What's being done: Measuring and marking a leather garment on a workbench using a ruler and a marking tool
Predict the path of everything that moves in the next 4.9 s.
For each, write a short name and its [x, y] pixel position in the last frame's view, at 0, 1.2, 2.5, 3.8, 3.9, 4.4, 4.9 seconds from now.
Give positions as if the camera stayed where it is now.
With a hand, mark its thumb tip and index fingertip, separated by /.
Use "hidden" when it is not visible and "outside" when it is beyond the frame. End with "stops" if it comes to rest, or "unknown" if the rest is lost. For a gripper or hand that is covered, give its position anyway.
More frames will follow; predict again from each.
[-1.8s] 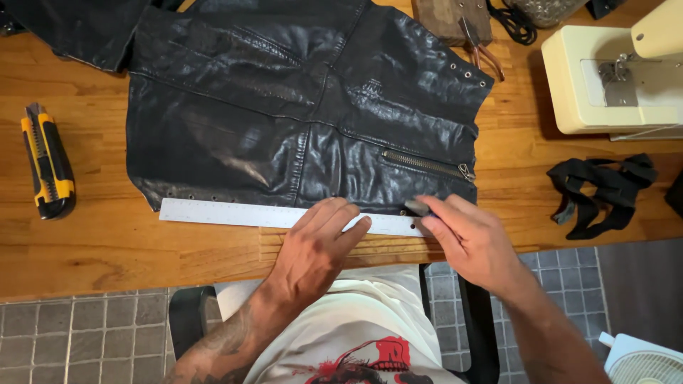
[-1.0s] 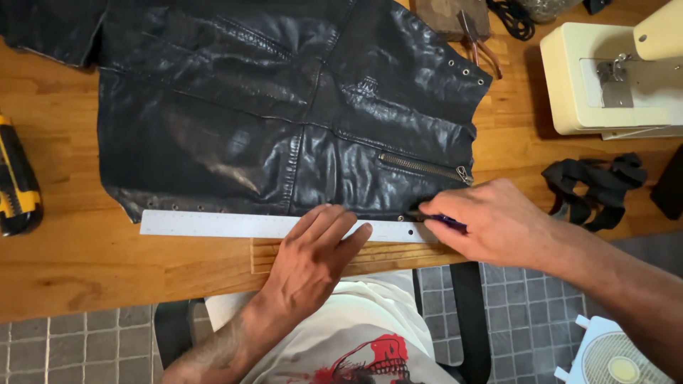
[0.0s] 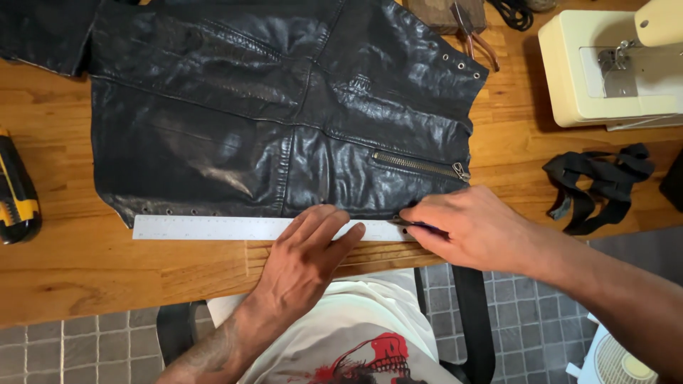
white ruler: [280, 229] [269, 230] [254, 232] [285, 231] stops
blue-handled thread snips: [423, 225] hidden hidden [394, 222] [396, 222] [421, 195] [452, 161]
left hand: [338, 238]/[358, 229] [340, 241]/[354, 229] [327, 242]/[339, 236] [343, 239]/[362, 239] stops
right hand: [410, 231]/[406, 218] [402, 229]/[402, 224] [408, 225]/[382, 212] [390, 210]/[399, 233] [388, 212]/[400, 221] [397, 220]/[400, 218] [439, 170]/[435, 147]

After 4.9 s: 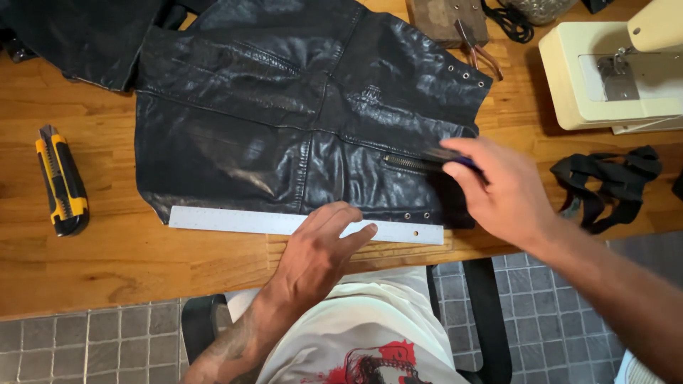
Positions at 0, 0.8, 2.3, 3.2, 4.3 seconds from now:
white ruler: [304, 225] [266, 236] [46, 119] [285, 233] [292, 222]
blue-handled thread snips: [452, 158] [441, 222] [418, 249] [427, 259] [433, 255]
yellow and black utility knife: [62, 181] [62, 181] outside [41, 196] [41, 196]
left hand: [357, 234]/[372, 232] [307, 228]/[301, 232] [52, 151]/[38, 145] [311, 247]/[364, 225] [348, 233]/[353, 229]
right hand: [441, 166]/[436, 145] [420, 229]/[427, 213] [407, 229]/[408, 241] [410, 242]/[408, 226] [410, 231]/[410, 226]

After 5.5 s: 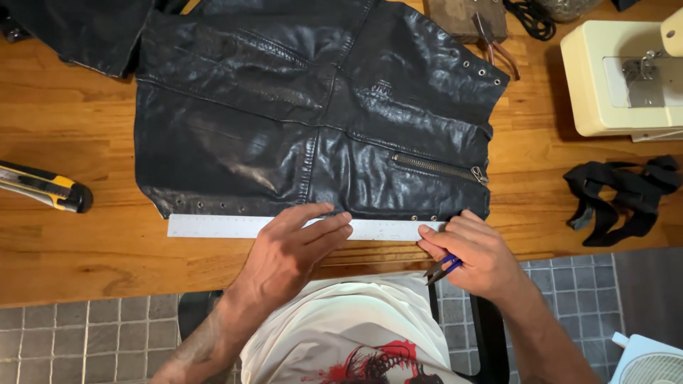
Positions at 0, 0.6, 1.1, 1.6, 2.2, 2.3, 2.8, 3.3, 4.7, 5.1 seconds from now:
blue-handled thread snips: [444, 268] [446, 266] [447, 265] [446, 264] [447, 263] [447, 262] [450, 239] [426, 207] [412, 224] [404, 223]
left hand: [339, 241]/[349, 235] [308, 250]/[291, 227] [355, 278]/[336, 224] [353, 254]/[380, 230] [356, 247]/[383, 230] [356, 250]/[383, 231] [356, 246]/[381, 230] [357, 248]/[380, 232] stops
right hand: [423, 242]/[423, 239] [421, 246]/[418, 238] [425, 244]/[423, 234] [423, 241]/[422, 235] [424, 243]/[422, 233] [424, 242]/[423, 234] [439, 256]/[432, 229] [432, 221]/[429, 200] [408, 232]/[412, 220] [401, 232]/[403, 219]

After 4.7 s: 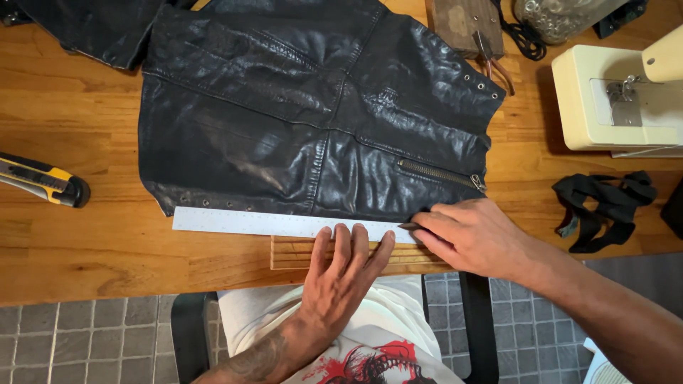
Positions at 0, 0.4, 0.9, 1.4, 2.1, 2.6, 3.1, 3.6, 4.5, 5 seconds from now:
blue-handled thread snips: [418, 226] [411, 225] [396, 219] [394, 221] hidden hidden hidden [395, 224] [430, 211] [398, 226]
left hand: [363, 252]/[389, 234] [363, 253]/[388, 234] [364, 252]/[388, 234] [362, 252]/[385, 234] [364, 263]/[376, 244] [368, 270]/[370, 250] [362, 267]/[370, 249] [359, 252]/[382, 235] [364, 252]/[390, 236] [367, 256]/[389, 236]
right hand: [414, 234]/[418, 223] [407, 234]/[410, 221] [398, 227]/[400, 217] [400, 227]/[410, 224] [403, 235]/[415, 236] [397, 243]/[416, 244] [406, 235]/[416, 233] [391, 210]/[411, 230] [425, 221]/[421, 199] [400, 234]/[401, 224]

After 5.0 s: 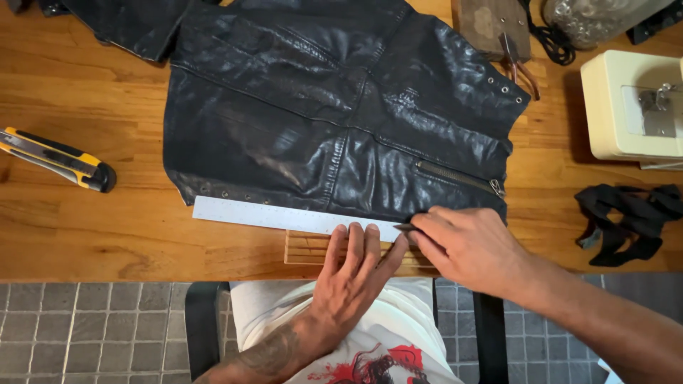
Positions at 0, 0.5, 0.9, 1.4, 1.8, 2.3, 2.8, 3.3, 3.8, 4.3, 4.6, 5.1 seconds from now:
blue-handled thread snips: [412, 227] [404, 226] [397, 225] [393, 222] [390, 219] [387, 218] [383, 217] [380, 217] [433, 191] [442, 256] stops
left hand: [379, 256]/[402, 237] [377, 254]/[401, 237] [376, 253]/[396, 237] [376, 254]/[395, 237] [375, 254]/[393, 234] [374, 260]/[385, 238] [370, 261]/[386, 236] [371, 260]/[389, 232] [370, 250]/[393, 232] [378, 250]/[399, 234] [338, 254]/[359, 233] [345, 248]/[367, 233]
right hand: [414, 236]/[414, 225] [407, 233]/[411, 226] [400, 231]/[405, 224] [395, 229]/[402, 225] [394, 226]/[401, 220] [408, 226]/[404, 227] [403, 224]/[411, 236] [377, 211]/[391, 235] [441, 206]/[435, 202] [446, 251]/[429, 234] [440, 247]/[429, 235] [435, 251]/[427, 236]

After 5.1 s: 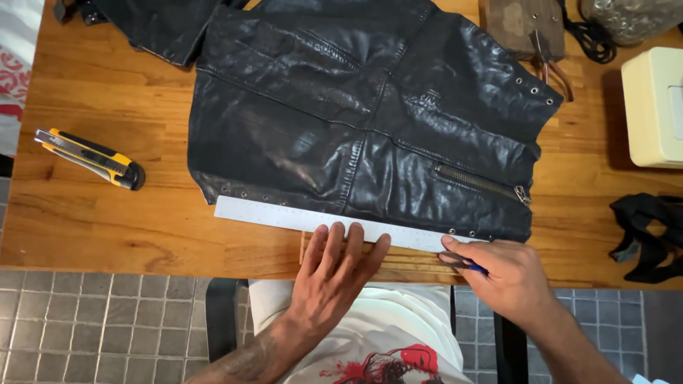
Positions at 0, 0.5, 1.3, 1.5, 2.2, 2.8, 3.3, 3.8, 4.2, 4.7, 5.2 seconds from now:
white ruler: [348, 227] [344, 226] [338, 226] [337, 225] [332, 225] [332, 228] [335, 225] [342, 226] [345, 227] [341, 227] [390, 236]
blue-handled thread snips: [464, 263] [433, 247] [383, 221] [382, 220] hidden hidden [450, 222] [456, 261] [455, 261] [452, 256] [503, 263]
black leather garment with zipper and eyelets: [364, 124] [364, 124] [364, 124] [364, 124] [364, 124] [364, 124] [364, 124] [364, 124] [364, 124] [364, 124] [392, 129]
left hand: [360, 252]/[383, 237] [359, 249]/[384, 235] [359, 251]/[378, 233] [357, 252]/[376, 234] [353, 264]/[369, 240] [355, 270]/[369, 248] [356, 258]/[377, 236] [361, 260]/[382, 237] [355, 264]/[378, 239] [255, 231]/[277, 211] [321, 236]/[333, 226]
right hand: [453, 258]/[446, 242] [425, 257]/[430, 238] [387, 229]/[393, 222] [386, 230]/[397, 226] [378, 229]/[387, 227] [383, 227]/[378, 228] [418, 219]/[418, 214] [441, 254]/[445, 238] [449, 260]/[444, 237] [447, 260]/[442, 236] [487, 258]/[490, 237]

